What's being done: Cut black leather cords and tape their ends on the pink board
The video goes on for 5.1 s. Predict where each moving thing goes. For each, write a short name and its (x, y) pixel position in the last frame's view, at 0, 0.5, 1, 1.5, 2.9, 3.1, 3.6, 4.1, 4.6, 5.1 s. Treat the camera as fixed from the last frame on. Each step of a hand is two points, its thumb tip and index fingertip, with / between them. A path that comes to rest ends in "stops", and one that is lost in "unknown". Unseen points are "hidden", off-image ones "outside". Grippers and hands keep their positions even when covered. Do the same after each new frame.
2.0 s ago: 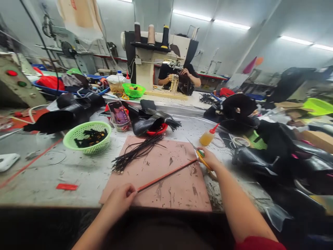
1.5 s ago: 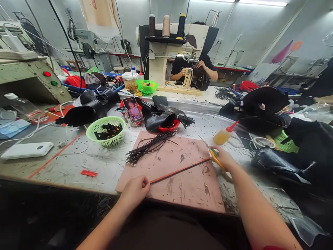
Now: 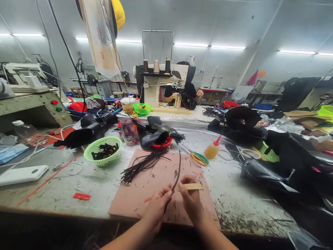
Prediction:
yellow-handled scissors: (196, 156) (196, 156) (196, 156) (196, 156) (196, 156) (196, 156) (196, 156) (196, 156) (194, 157) (166, 199)
roll of masking tape: (193, 187) (189, 193) (188, 194) (188, 194) (189, 193) (188, 192) (202, 181) (218, 185) stops
black leather cord: (178, 175) (174, 173) (173, 173) (172, 171) (186, 189) (185, 178) (164, 185) (163, 180) (151, 176) (126, 187)
left hand: (174, 191)/(171, 194) (169, 190)/(168, 193) (168, 188)/(166, 191) (168, 189)/(168, 193) (172, 195)/(172, 199) (172, 193)/(169, 195) (167, 191)/(162, 197) (162, 184)/(160, 189) (149, 178)/(149, 181) (147, 180)/(147, 183)
right hand: (181, 183)/(183, 185) (171, 188)/(171, 189) (170, 189)/(175, 184) (169, 189)/(173, 187) (172, 193)/(170, 196) (172, 190)/(171, 192) (185, 175)/(181, 177) (212, 165)/(213, 168) (197, 164)/(196, 153) (169, 212)/(161, 199)

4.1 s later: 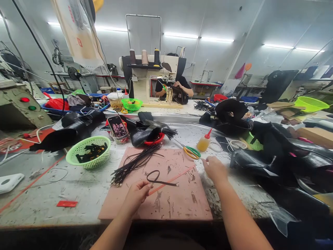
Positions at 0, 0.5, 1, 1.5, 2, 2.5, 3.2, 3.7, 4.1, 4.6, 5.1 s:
yellow-handled scissors: (188, 151) (186, 153) (155, 204) (152, 195) (164, 168) (156, 190) (201, 164) (198, 162) (201, 165) (200, 153) (192, 148)
black leather cord: (155, 179) (142, 176) (115, 191) (111, 192) (138, 163) (135, 175) stops
black leather cord: hidden hidden hidden hidden hidden (149, 196) (163, 185) (164, 186) (169, 186) (170, 178) (166, 167)
left hand: (154, 183)/(152, 188) (139, 179)/(139, 182) (137, 181)/(138, 185) (137, 168)/(137, 171) (148, 146)/(146, 150) (148, 196)/(145, 198) (133, 204)/(131, 208) (136, 203)/(134, 208) (135, 208)/(135, 212) (141, 201)/(139, 202) (149, 185)/(146, 187)
right hand: (203, 159)/(204, 161) (189, 159)/(188, 148) (161, 213)/(153, 199) (153, 198)/(150, 191) (161, 165)/(159, 168) (156, 198)/(153, 180) (199, 166)/(197, 157) (198, 166)/(195, 156) (199, 167)/(198, 158) (198, 157)/(197, 148) (193, 148)/(195, 148)

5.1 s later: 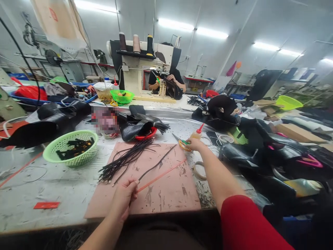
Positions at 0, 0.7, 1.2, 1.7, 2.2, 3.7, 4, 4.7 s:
roll of masking tape: (200, 171) (176, 182) (179, 192) (176, 192) (178, 195) (176, 192) (186, 179) (210, 185)
black leather cord: (158, 163) (169, 166) (166, 168) (164, 168) (159, 167) (154, 179) (159, 179) (153, 180)
left hand: (139, 182)/(136, 184) (161, 192)/(158, 192) (157, 190)/(155, 190) (156, 191)/(154, 190) (157, 192)/(159, 192) (160, 196)/(157, 201) (159, 197)/(153, 203) (154, 191)/(150, 198)
right hand: (185, 144)/(187, 144) (166, 181)/(170, 183) (161, 187)/(159, 187) (158, 189)/(161, 186) (157, 188)/(159, 185) (158, 191)/(161, 196) (171, 177)/(168, 178) (164, 171)/(161, 162)

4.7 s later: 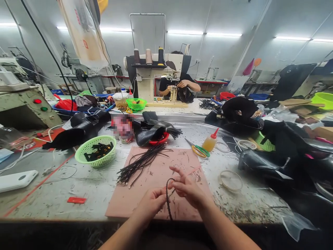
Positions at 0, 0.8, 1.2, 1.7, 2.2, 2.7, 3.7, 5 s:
yellow-handled scissors: (198, 149) (174, 180) (159, 198) (145, 200) (145, 198) (165, 206) (205, 168) (206, 162)
black leather cord: (168, 184) (107, 216) (112, 213) (114, 208) (128, 163) hidden hidden hidden
black leather cord: hidden hidden hidden hidden (109, 219) (158, 213) (178, 197) (174, 184)
left hand: (169, 194)/(166, 201) (123, 183)/(124, 188) (122, 181)/(123, 188) (122, 182)/(123, 186) (121, 189)/(123, 193) (159, 216)/(159, 219) (120, 177)/(121, 180) (149, 200)/(147, 206)

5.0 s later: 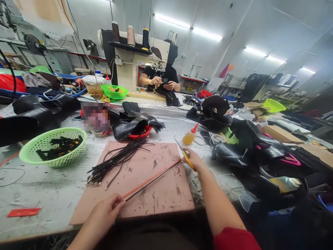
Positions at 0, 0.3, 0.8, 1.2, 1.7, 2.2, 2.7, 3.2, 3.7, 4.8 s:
yellow-handled scissors: (186, 157) (184, 156) (182, 160) (183, 159) (178, 141) (177, 146) stops
roll of masking tape: (207, 184) (207, 184) (207, 184) (207, 184) (207, 184) (207, 184) (186, 165) (156, 177) (165, 188) (165, 194)
black leather cord: (153, 181) (153, 179) (155, 183) (155, 183) (147, 162) (144, 160) (150, 157) (151, 162) (154, 163) (155, 168)
left hand: (125, 202)/(123, 209) (124, 199)/(122, 207) (119, 209)/(120, 213) (117, 211)/(119, 216) (128, 188)/(124, 192) (129, 186)/(124, 187) (139, 180)/(136, 182) (146, 190)/(142, 191) (146, 192)/(141, 196) (146, 190)/(143, 192)
right hand: (184, 159)/(181, 150) (183, 159)/(180, 151) (184, 162)/(181, 154) (184, 162)/(181, 154) (176, 144)/(179, 137) (191, 154)/(194, 156) (180, 173)/(180, 173) (154, 189)/(145, 189) (146, 188)/(142, 183) (146, 190)/(151, 187)

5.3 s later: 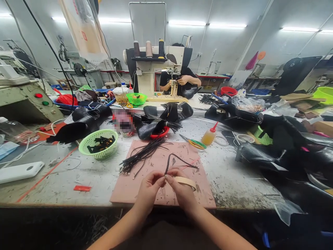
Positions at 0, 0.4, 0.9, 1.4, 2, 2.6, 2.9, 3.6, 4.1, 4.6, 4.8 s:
yellow-handled scissors: (195, 143) (195, 143) (195, 143) (195, 143) (195, 143) (195, 143) (195, 143) (179, 171) (152, 189) (145, 187) (150, 179)
roll of masking tape: (185, 183) (184, 181) (189, 186) (189, 188) (208, 174) (225, 180) stops
black leather cord: (172, 156) (182, 160) (185, 193) (163, 174) (171, 179) (171, 178) (170, 162) (148, 161) (129, 168) (113, 197) (124, 185)
left hand: (167, 179)/(165, 178) (167, 179)/(162, 182) (166, 188)/(166, 191) (166, 189)/(166, 192) (171, 195)/(168, 197) (175, 191)/(170, 194) (159, 180)/(155, 184) (145, 172)/(144, 176) (127, 173)/(126, 177) (122, 176)/(122, 178) (131, 180)/(129, 179)
right hand: (167, 176)/(168, 178) (168, 178)/(168, 179) (170, 186)/(165, 187) (169, 186)/(168, 189) (195, 166)/(190, 166) (179, 178)/(174, 161) (180, 142)/(182, 141) (178, 174)/(172, 163) (147, 196)/(145, 189) (139, 192)/(141, 194) (144, 190)/(142, 175)

